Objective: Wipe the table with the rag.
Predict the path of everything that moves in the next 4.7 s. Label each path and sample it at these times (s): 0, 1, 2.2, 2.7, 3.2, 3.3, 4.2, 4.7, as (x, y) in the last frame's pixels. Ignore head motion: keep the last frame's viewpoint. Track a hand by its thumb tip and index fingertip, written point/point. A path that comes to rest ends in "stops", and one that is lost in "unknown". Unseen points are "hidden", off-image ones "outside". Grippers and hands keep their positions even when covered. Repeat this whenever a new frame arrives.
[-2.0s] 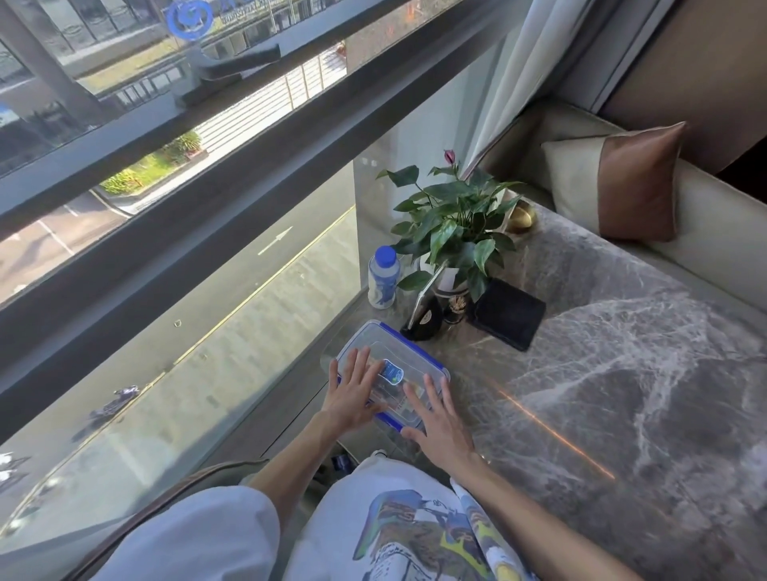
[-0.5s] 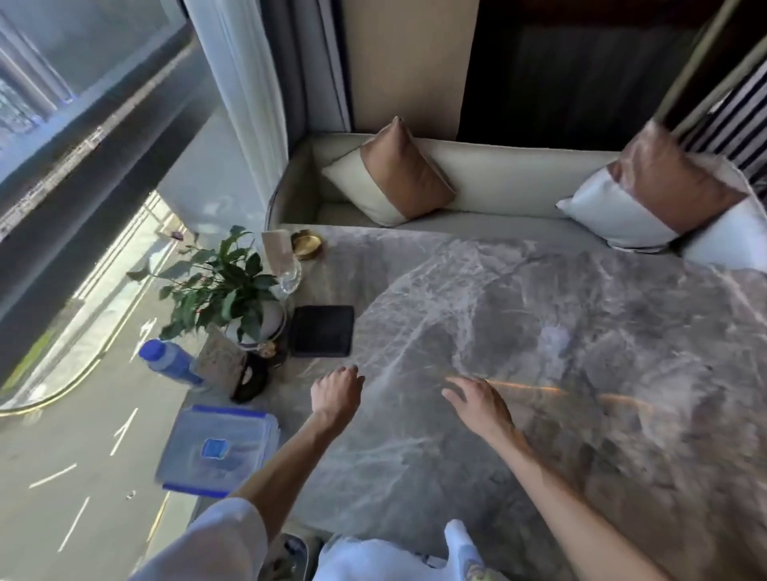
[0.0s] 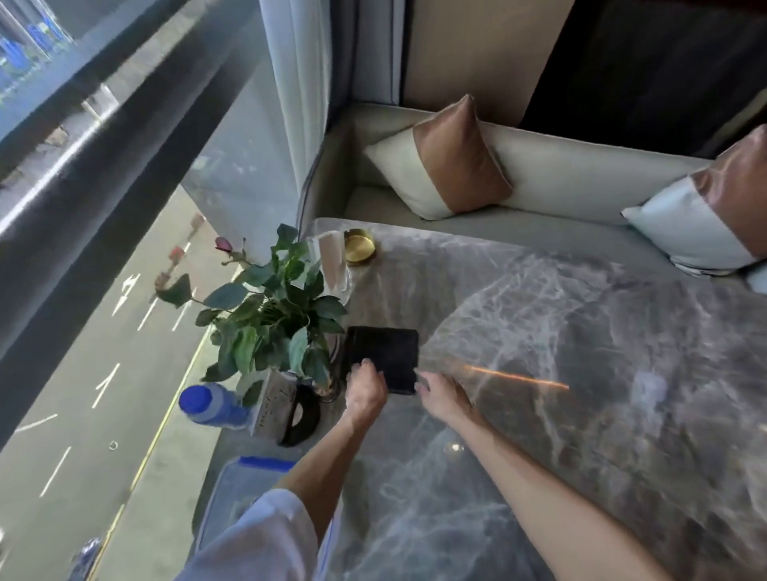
dark gray rag: (381, 358) (458, 357) (765, 423) (696, 371) (636, 385) (630, 391) (608, 413) (625, 371)
left hand: (379, 372)/(369, 372) (471, 421)/(482, 389) outside (574, 407)/(559, 376) stops
right hand: (417, 383)/(414, 369) (519, 338)/(470, 345) outside (697, 365)/(700, 362) (618, 395)/(627, 368) (620, 392)/(613, 373) (594, 408)/(599, 381) (613, 361)/(622, 344)

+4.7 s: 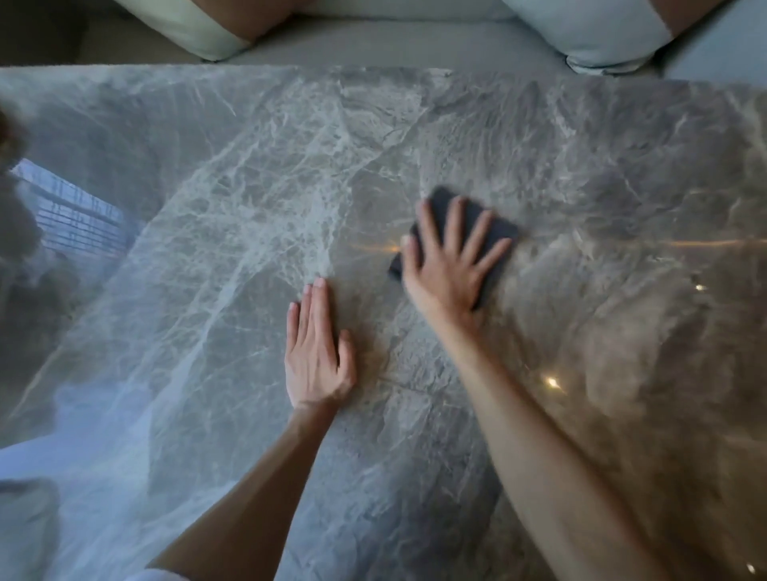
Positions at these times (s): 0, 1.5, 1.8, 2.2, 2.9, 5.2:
dark gray rag: (453, 246) (424, 337) (565, 243) (444, 369) (461, 466) hidden
left hand: (341, 330)/(318, 283) (338, 333)/(320, 284) (341, 331)/(320, 283) (334, 336)/(304, 284) (373, 432)/(358, 381) unknown
right hand: (411, 241)/(429, 208) (383, 345)/(387, 303) (526, 221)/(557, 200) (401, 387)/(398, 340) (437, 481)/(416, 441) unknown

